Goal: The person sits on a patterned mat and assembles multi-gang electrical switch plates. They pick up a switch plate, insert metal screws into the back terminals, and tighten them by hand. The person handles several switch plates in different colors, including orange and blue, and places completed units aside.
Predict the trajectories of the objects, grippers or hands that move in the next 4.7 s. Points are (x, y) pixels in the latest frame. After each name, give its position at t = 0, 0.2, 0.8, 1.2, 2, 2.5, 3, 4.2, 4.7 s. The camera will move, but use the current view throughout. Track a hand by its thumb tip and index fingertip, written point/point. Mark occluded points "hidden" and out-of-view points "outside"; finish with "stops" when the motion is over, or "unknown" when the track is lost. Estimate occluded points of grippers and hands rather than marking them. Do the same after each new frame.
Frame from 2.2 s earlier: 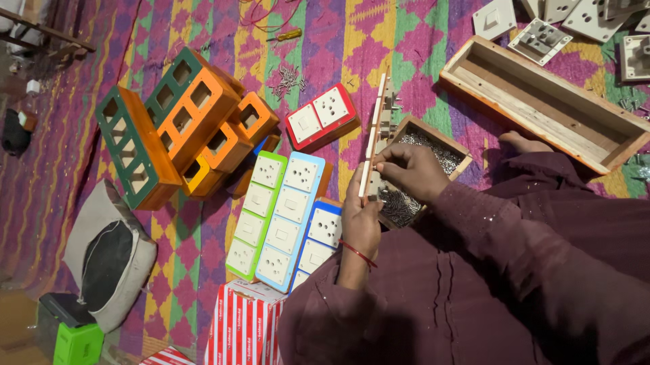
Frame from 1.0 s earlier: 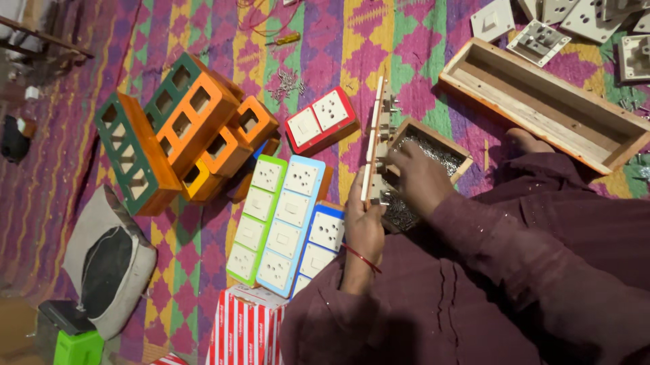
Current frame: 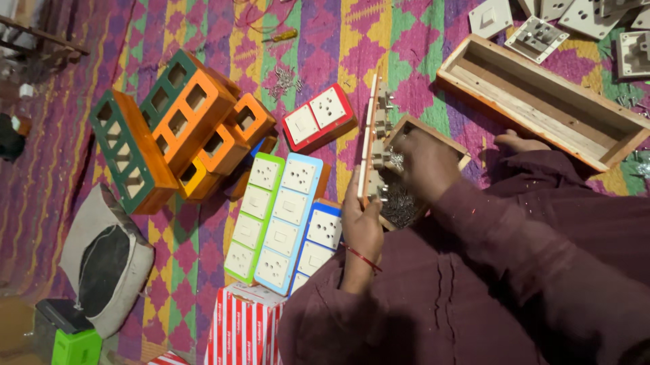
left hand: (379, 201)/(359, 166) (372, 192)/(354, 166) (367, 192)/(351, 186) (369, 192)/(351, 185) (369, 194)/(352, 186) (371, 194)/(354, 186) (372, 196)/(356, 185) (372, 200)/(342, 167) (373, 200)/(352, 171)
right hand: (403, 168)/(399, 150) (433, 172)/(429, 166) (380, 176)/(377, 174) (368, 187)/(365, 182) (375, 194)/(367, 183) (376, 186)/(369, 173) (378, 192)/(367, 181) (396, 176)/(399, 174) (386, 178)/(382, 175)

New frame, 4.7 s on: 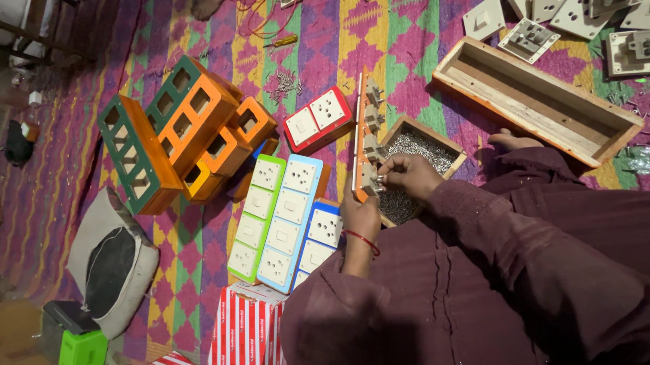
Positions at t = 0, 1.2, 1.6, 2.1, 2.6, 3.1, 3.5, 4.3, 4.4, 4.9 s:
left hand: (373, 199)/(352, 171) (367, 201)/(357, 183) (368, 203)/(355, 184) (370, 203)/(359, 185) (372, 203)/(359, 185) (373, 203)/(364, 185) (373, 200)/(364, 187) (380, 201)/(373, 187) (381, 200)/(372, 186) (379, 197)/(366, 185)
right hand: (385, 178)/(381, 175) (418, 178)/(413, 166) (375, 177)/(376, 178) (375, 175)/(376, 170) (387, 176)/(386, 172) (388, 181)/(386, 181) (386, 180)/(379, 177) (413, 175)/(411, 173) (414, 170)/(410, 165) (385, 187)/(385, 187)

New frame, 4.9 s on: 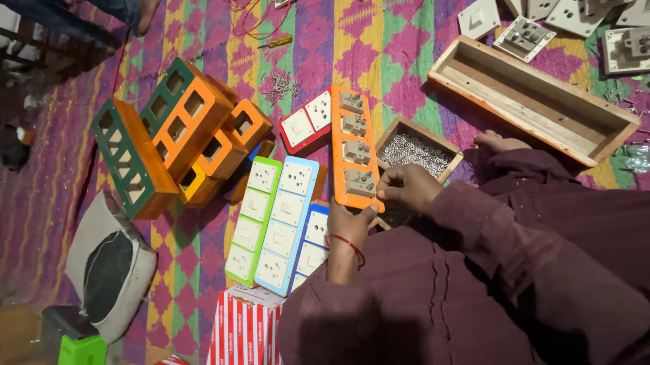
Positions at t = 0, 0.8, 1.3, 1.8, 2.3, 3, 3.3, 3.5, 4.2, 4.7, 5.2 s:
left hand: (375, 204)/(362, 192) (380, 201)/(366, 187) (381, 201)/(371, 187) (384, 198)/(377, 187) (381, 197)/(367, 185) (371, 192)/(363, 184) (378, 188)/(369, 182) (378, 187)/(366, 181) (380, 188)/(369, 176) (379, 189)/(368, 178) (380, 190)/(368, 182)
right hand: (381, 194)/(381, 194) (384, 199)/(385, 194) (387, 198)/(385, 191) (400, 200)/(391, 190) (401, 207)/(391, 197) (390, 195)/(391, 193) (389, 194)/(398, 183) (391, 196)/(400, 175) (393, 192)/(401, 189) (391, 195)/(393, 180) (392, 195)/(401, 178)

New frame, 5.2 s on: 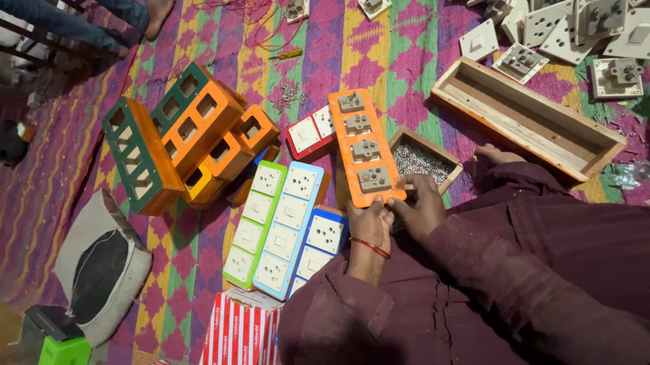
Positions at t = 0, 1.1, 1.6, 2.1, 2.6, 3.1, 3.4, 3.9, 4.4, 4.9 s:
orange four-gang switch plate: (365, 146) (374, 146) (432, 72) (551, 68) (568, 128) (434, 174) (455, 122) (512, 98) (520, 105) (510, 96)
long wooden base with orange sides: (527, 120) (527, 120) (527, 120) (527, 120) (527, 120) (527, 120) (527, 120) (496, 116) (504, 124) (494, 119)
left hand: (380, 197)/(369, 189) (380, 194)/(372, 184) (403, 191)/(395, 185) (402, 189)/(394, 182) (422, 162)/(426, 146) (395, 163)/(413, 162) (436, 128)/(443, 131) (471, 119)/(459, 108) (450, 114)/(447, 106) (462, 126)/(461, 118)
right hand: (392, 202)/(401, 186) (390, 211)/(387, 194) (472, 72)/(477, 69) (597, 99)/(592, 94) (565, 53)/(553, 58) (571, 88)/(579, 79) (488, 174)/(501, 104) (524, 146)/(543, 74) (535, 155)/(536, 101) (534, 157)/(544, 82)

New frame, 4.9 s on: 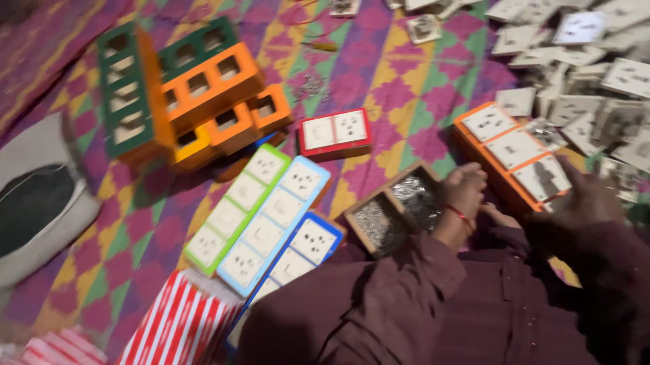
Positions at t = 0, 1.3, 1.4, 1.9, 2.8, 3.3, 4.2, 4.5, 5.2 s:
orange four-gang switch plate: (524, 162) (212, 256) (231, 253) stops
long wooden base with orange sides: (508, 177) (217, 277) (235, 271) (233, 259) stops
green-topped wooden switch box: (133, 94) (133, 94) (133, 94) (138, 90) (545, 301) hidden hidden hidden hidden
blue four-gang switch plate: hidden hidden hidden hidden (583, 223) (583, 223) (583, 223) (573, 209) (565, 212)
left hand: (479, 174)/(479, 166) (191, 254)/(182, 241) (214, 256)/(188, 251) (116, 144)/(135, 153) (460, 317)/(444, 278) (488, 305)/(465, 268) (484, 310)/(467, 277) (491, 320)/(474, 286) (489, 317)/(474, 285)
right hand: (534, 221)/(562, 160) (410, 276)/(414, 253) (411, 269)/(414, 249) (401, 263)/(407, 247) (431, 300)/(480, 280) (537, 217)/(573, 184) (552, 224)/(580, 188) (551, 224)/(580, 187) (556, 228)/(579, 177)

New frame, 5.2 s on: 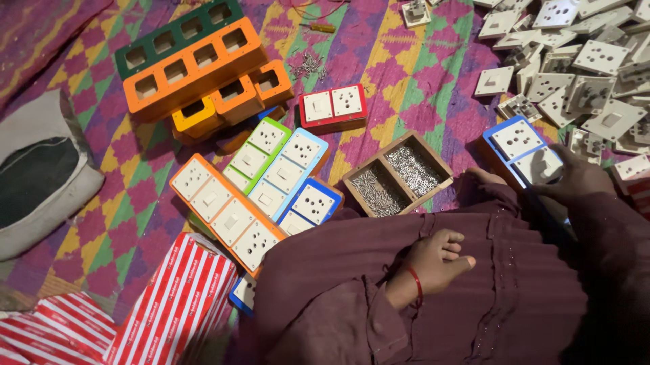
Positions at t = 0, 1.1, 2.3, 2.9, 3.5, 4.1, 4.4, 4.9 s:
blue four-gang switch plate: (539, 176) (529, 178) (529, 155) (447, 186) (411, 163) (441, 185) (418, 171) (399, 168)
left hand: (472, 263)/(458, 239) (468, 261)/(455, 237) (457, 214)/(441, 180) (428, 218)/(432, 148) (406, 196)/(401, 138) (459, 211)/(431, 144) (437, 182)/(424, 109) (407, 159)/(397, 102)
right hand: (531, 191)/(552, 144) (528, 203)/(543, 147) (525, 193)/(530, 120) (454, 222)/(410, 174) (491, 160)/(500, 131) (463, 138)/(472, 126) (456, 113)/(438, 104) (418, 206)/(414, 197)

